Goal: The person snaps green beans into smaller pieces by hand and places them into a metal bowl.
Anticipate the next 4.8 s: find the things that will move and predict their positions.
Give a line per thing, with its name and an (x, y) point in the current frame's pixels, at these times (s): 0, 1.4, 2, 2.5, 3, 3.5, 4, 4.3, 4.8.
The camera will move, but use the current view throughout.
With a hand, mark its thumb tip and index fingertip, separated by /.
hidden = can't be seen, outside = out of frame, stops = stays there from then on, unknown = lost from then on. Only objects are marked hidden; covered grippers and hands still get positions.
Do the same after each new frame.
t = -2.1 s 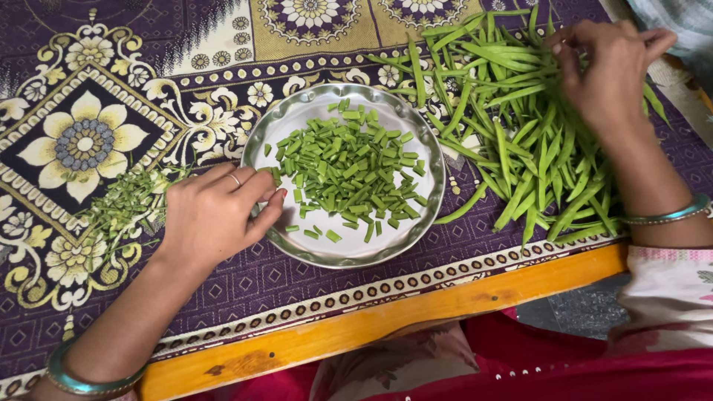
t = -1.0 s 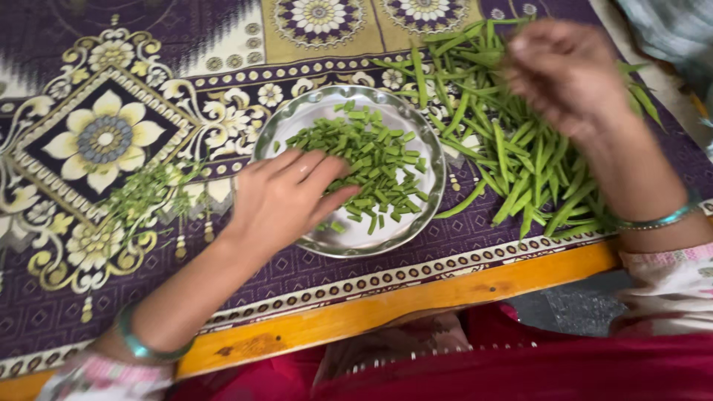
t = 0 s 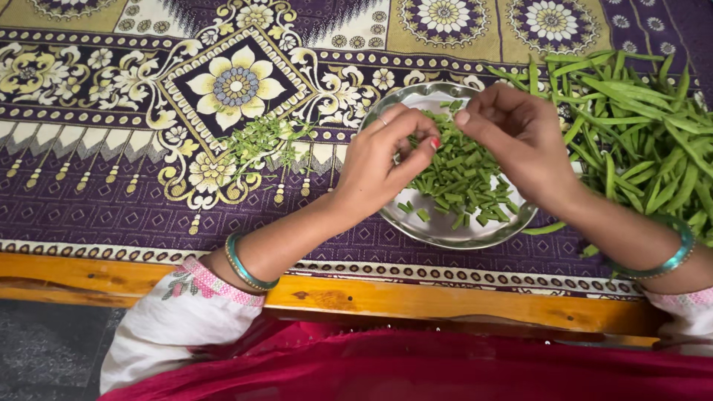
green bean: (416, 141) hidden hidden hidden (444, 173) (449, 173) (452, 162) (458, 165) (469, 147)
left hand: (433, 143)/(432, 137) (430, 148)/(433, 145) (418, 174)/(441, 156) (436, 169)/(428, 164) (441, 173)/(430, 170) (442, 170)/(445, 163) (450, 168)/(451, 157) (455, 168)/(440, 156) (461, 147)/(467, 139)
right hand: (466, 121)/(469, 121) (465, 91)/(461, 94) (311, 104)/(298, 90) (443, 159)/(438, 154) (457, 180)/(459, 161) (462, 178)/(454, 165) (470, 155)/(459, 152) (482, 162)/(477, 158) (478, 152)/(478, 146)

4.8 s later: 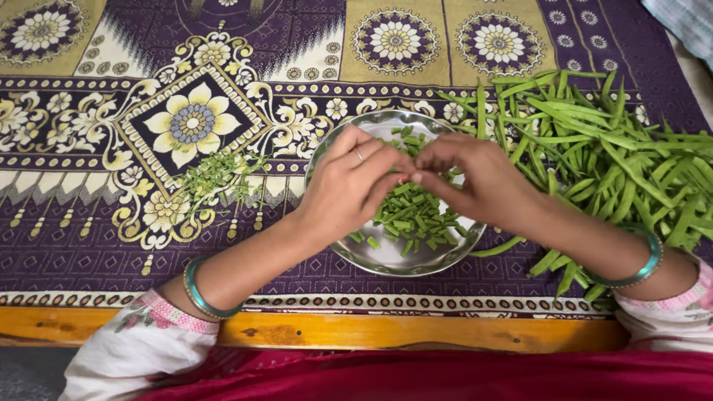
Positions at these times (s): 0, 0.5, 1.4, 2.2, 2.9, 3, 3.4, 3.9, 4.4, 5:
green bean: (408, 176) (399, 177) (392, 185) (394, 184) (397, 192) (395, 189) (399, 194) (396, 188) (391, 179) (401, 183)
left hand: (398, 177)/(401, 170) (400, 185)/(377, 191) (398, 190)/(398, 177) (402, 195)/(405, 181) (404, 199)/(398, 187) (399, 196)/(397, 183) (393, 194)/(393, 184) (398, 198)/(401, 189) (391, 187)/(398, 173) (393, 191)/(398, 181)
right hand: (419, 180)/(420, 174) (419, 172)/(411, 177) (419, 186)/(414, 173) (423, 172)/(417, 165) (415, 198)/(409, 186) (419, 188)/(414, 179) (408, 203)/(413, 190) (436, 161)/(424, 160) (424, 197)/(418, 182) (413, 186)/(413, 176)

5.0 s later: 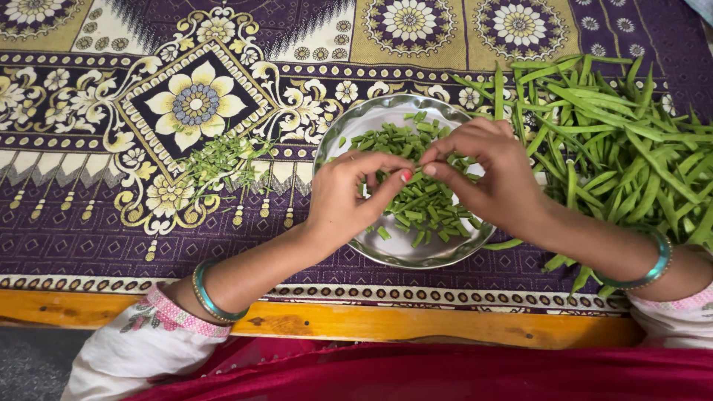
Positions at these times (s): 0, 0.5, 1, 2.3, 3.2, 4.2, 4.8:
green bean: (412, 169) (407, 181) (409, 186) hidden hidden hidden hidden
handful of green beans: hidden hidden hidden (648, 191) outside (615, 99) hidden
left hand: (403, 178)/(409, 167) (400, 189)/(399, 185) (407, 190)/(392, 200) (374, 195)/(369, 192) (418, 206)/(420, 200) stops
right hand: (425, 173)/(425, 163) (421, 182)/(418, 172) (427, 197)/(429, 179) (585, 188)/(581, 179) (696, 139)/outside (582, 110)/(595, 107) (609, 88)/(613, 79)

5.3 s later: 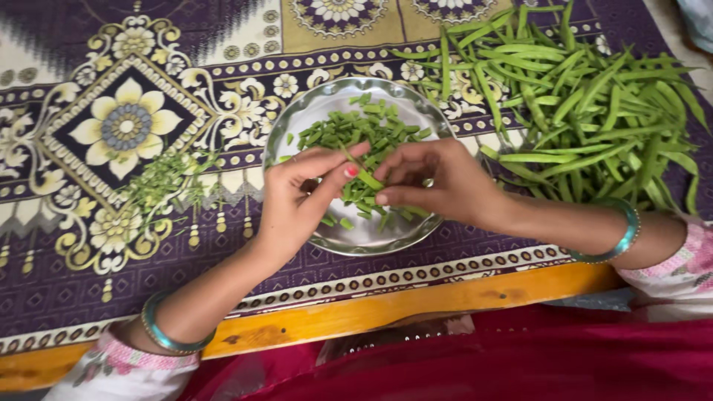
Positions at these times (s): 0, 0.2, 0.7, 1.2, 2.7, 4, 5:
green bean: (373, 183) (353, 197) (339, 213) (297, 155) (356, 185) (340, 207) (370, 228)
left hand: (353, 171)/(363, 145) (340, 164)/(354, 144) (340, 170)/(336, 158) (267, 129)/(273, 125) (344, 189)/(339, 182) (354, 191)/(353, 178) (366, 207)/(369, 190)
right hand: (383, 201)/(375, 182) (363, 180)/(363, 159) (348, 152)/(354, 162) (344, 187)/(347, 190) (370, 195)/(367, 180) (367, 178)/(371, 167) (213, 105)/(218, 96)

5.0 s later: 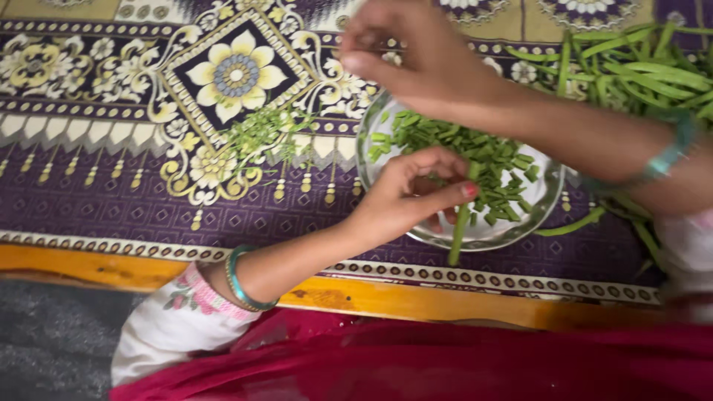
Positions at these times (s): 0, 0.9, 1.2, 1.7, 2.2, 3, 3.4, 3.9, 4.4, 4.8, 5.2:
green bean: (462, 217) (441, 170) (460, 172) (458, 166) (433, 129) (428, 155) (425, 168) (433, 150) (441, 167) (459, 183) (458, 179)
left hand: (466, 195)/(469, 178) (450, 174)/(443, 165) (449, 178)/(444, 165) (449, 164)/(447, 158) (436, 136)/(437, 120) (435, 169)/(446, 159) (456, 169)/(460, 164) (447, 153)/(451, 138) (450, 167)/(438, 164) (456, 190)/(440, 186) (464, 222)/(489, 223)
right hand: (344, 62)/(347, 54) (475, 166)/(465, 156) (476, 177)/(477, 164) (477, 169)/(470, 164) (503, 130)/(494, 123) (464, 180)/(464, 162) (540, 86)/(532, 78) (474, 170)/(466, 159) (469, 161)/(462, 166) (464, 172)/(452, 179) (382, 90)/(385, 95)

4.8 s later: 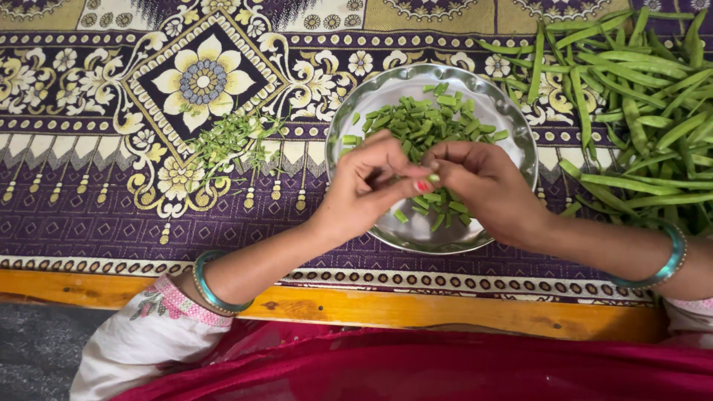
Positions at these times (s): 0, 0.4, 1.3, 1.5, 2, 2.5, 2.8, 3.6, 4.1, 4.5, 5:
green bean: (430, 178) (428, 175) (424, 167) (423, 168) (420, 169) (381, 117) (424, 158) (411, 142) (408, 147) (434, 155) (440, 153)
left hand: (427, 186)/(411, 183) (436, 218)/(459, 218) (424, 171)/(419, 163) (426, 181)/(418, 170) (436, 173)/(436, 158) (395, 120)/(405, 106) (422, 162)/(428, 147) (417, 158)/(425, 148) (418, 156)/(429, 128) (418, 161)/(419, 152) (435, 155)/(436, 144)
right hand: (436, 167)/(425, 175) (347, 87)/(352, 91) (449, 183)/(452, 158) (439, 184)/(446, 174) (448, 179)/(441, 168) (455, 200)/(438, 184) (460, 176)/(453, 157) (446, 154)/(435, 161) (450, 165)/(439, 135) (446, 157)/(450, 147) (447, 155)/(446, 150)

